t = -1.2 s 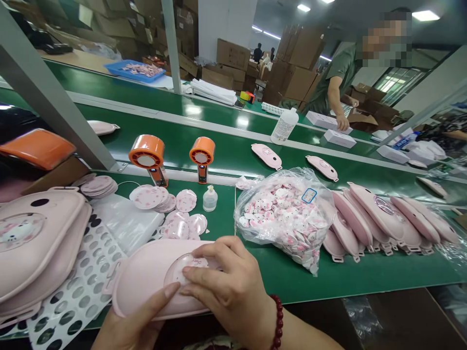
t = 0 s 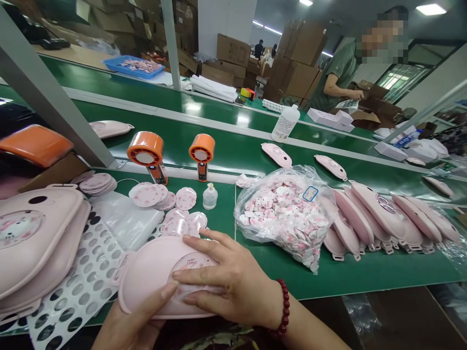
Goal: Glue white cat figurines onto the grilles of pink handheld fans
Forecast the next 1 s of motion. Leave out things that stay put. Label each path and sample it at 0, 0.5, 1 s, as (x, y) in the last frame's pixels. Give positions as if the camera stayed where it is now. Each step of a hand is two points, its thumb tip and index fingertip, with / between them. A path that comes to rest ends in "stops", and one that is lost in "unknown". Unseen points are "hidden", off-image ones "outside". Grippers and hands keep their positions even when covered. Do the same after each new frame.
pink oval plastic casing: (175, 277) (168, 271) (159, 262)
left hand: (171, 288)/(156, 250) (174, 270)/(152, 240) (161, 255)/(142, 239)
right hand: (181, 302)/(174, 280) (184, 265)/(186, 242) (203, 209)/(213, 189)

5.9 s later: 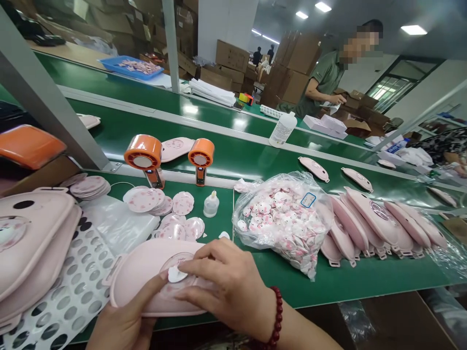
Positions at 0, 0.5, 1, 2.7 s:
pink oval plastic casing: (168, 277) (162, 279) hidden (155, 285)
white cat figurine: (177, 274) (195, 260) (180, 275) (166, 287)
right hand: (178, 284)/(182, 267) (195, 266)/(190, 250) (177, 291)/(181, 269) (173, 298)/(157, 315)

